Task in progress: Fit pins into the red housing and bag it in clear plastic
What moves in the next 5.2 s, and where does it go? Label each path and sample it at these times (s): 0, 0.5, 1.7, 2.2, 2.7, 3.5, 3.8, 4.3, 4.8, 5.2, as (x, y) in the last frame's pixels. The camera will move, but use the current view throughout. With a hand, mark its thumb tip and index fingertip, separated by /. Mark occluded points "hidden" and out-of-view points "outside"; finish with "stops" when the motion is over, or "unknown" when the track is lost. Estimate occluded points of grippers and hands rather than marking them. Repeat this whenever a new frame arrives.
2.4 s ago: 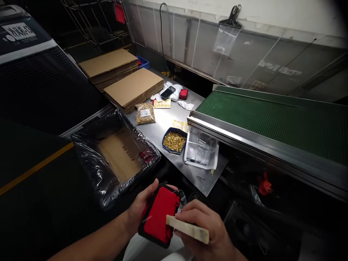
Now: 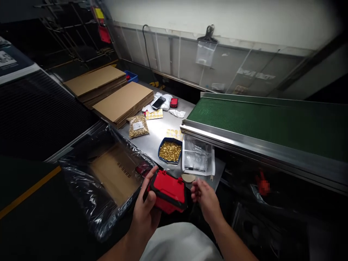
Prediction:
red and black plastic housing: (168, 191) (195, 209) (191, 208) (181, 195) (183, 201) (176, 205) (177, 207) (186, 219) (189, 242) (188, 243)
small metal clippers: (202, 185) (202, 185) (202, 185) (202, 185) (202, 185) (202, 185) (203, 187) (220, 190) (232, 225) (229, 232)
left hand: (155, 190)/(155, 169) (181, 179)/(189, 177) (179, 187)/(193, 196) (179, 195)/(183, 183) (189, 228)/(184, 183) (166, 198)/(174, 185) (169, 194)/(178, 187) outside/(191, 189) outside/(202, 210) outside/(200, 214)
right hand: (196, 178)/(192, 185) (208, 199)/(202, 191) (190, 182)/(186, 192) (187, 191)/(187, 183) (192, 203)/(190, 189) (206, 187)/(203, 182) (203, 189)/(203, 187) (218, 189)/(217, 180) (236, 237)/(227, 217) (227, 243)/(222, 223)

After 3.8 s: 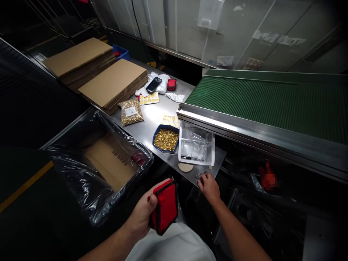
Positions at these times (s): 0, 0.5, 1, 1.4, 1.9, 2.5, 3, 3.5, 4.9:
red and black plastic housing: (165, 206) (168, 233) outside outside outside outside outside outside (149, 215)
small metal clippers: (199, 177) (217, 189) outside outside outside outside outside outside (213, 183)
left hand: (154, 194)/(168, 181) outside/(180, 192) outside/(187, 235) outside/(184, 240) outside/(182, 247) outside/(177, 235) outside/(182, 233) outside/(185, 230) (154, 193)/(154, 204)
right hand: (199, 179)/(199, 177) (215, 188)/(214, 177) outside/(225, 244) outside/(216, 253) outside/(221, 260) outside outside/(213, 252) outside/(208, 252) (211, 186)/(213, 185)

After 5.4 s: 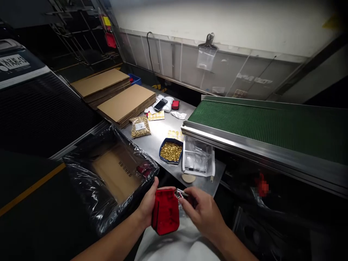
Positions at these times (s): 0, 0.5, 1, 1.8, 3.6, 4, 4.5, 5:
red and black plastic housing: (166, 210) (165, 219) (170, 223) (173, 229) (189, 200) (198, 201) (192, 224) (194, 207)
small metal clippers: (182, 194) (168, 200) (176, 200) (179, 200) (210, 184) (215, 180) (185, 196) (202, 189)
left hand: (159, 178)/(174, 187) (157, 180)/(176, 189) (162, 180)/(181, 194) (169, 181)/(184, 204) (180, 206)/(177, 189) (185, 202)/(183, 189) (205, 224)/(203, 202) (205, 239)/(198, 183)
right hand: (183, 198)/(183, 197) (167, 206)/(163, 202) (175, 207)/(170, 200) (184, 203)/(176, 196) (217, 180)/(204, 182) (228, 180)/(213, 182) (202, 204)/(194, 203) (205, 189)/(205, 189)

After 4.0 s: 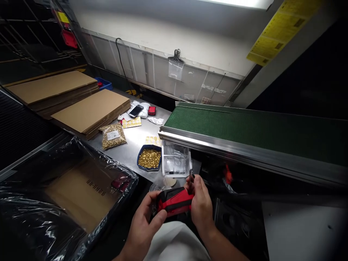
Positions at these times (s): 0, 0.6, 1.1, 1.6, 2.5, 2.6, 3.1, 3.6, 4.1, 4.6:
red and black plastic housing: (175, 203) (162, 227) (167, 212) (159, 227) (158, 221) (159, 221) (161, 210) (165, 240) (172, 246) (164, 240)
small metal clippers: (191, 179) (165, 202) (183, 191) (183, 188) stops
clear plastic bag: (159, 186) (159, 186) (159, 186) (159, 186) (160, 213) (139, 233) (184, 228) (230, 244) outside outside
left hand: (163, 208)/(161, 195) (180, 223)/(180, 202) (183, 238)/(174, 186) (179, 242)/(173, 199) (90, 227)/(136, 196) (91, 232)/(135, 196) (125, 254)/(143, 210) (171, 252)/outside (210, 256)/outside outside
right hand: (198, 177)/(187, 181) (176, 204)/(170, 205) (184, 190)/(185, 190) (183, 188)/(185, 189) (163, 203)/(167, 190) (150, 219)/(149, 193) (186, 204)/(191, 197) (221, 222)/(226, 226) outside outside

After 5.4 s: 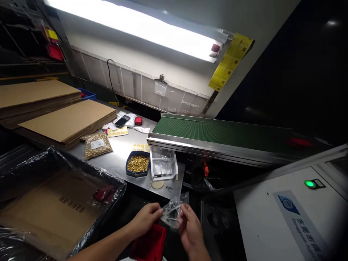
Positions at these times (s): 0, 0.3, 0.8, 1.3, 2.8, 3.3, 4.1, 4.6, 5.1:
red and black plastic housing: (150, 244) (150, 244) (150, 244) (149, 247) (163, 219) (162, 222) (162, 216) (166, 206) (156, 215)
clear plastic bag: (175, 210) (168, 214) (161, 206) (154, 213) (151, 208) (149, 210) (148, 207) (151, 212) (143, 213)
left hand: (166, 210)/(159, 219) (163, 217)/(159, 206) (157, 203)/(157, 214) (145, 212)/(147, 223) (147, 205)/(138, 218) (145, 205)/(141, 221) (137, 209)/(136, 215) (137, 209)/(142, 219) (143, 197)/(145, 202)
right hand: (182, 204)/(181, 210) (171, 198)/(172, 204) (174, 216)/(169, 213) (159, 224)/(160, 230) (161, 217)/(160, 226) (159, 219)/(159, 229) (162, 217)/(159, 225) (158, 216)/(159, 218) (140, 221)/(146, 210)

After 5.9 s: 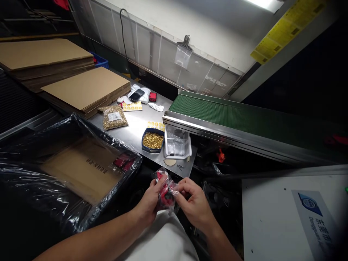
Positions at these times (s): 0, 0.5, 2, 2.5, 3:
red and black plastic housing: (165, 190) (164, 193) (164, 186) (166, 184) (164, 182)
clear plastic bag: (166, 191) (164, 194) (156, 192) (158, 188) (161, 186)
left hand: (167, 176)/(166, 182) (167, 177)/(166, 184) (156, 169)/(174, 171) (157, 168)/(175, 170) (155, 166)/(171, 168)

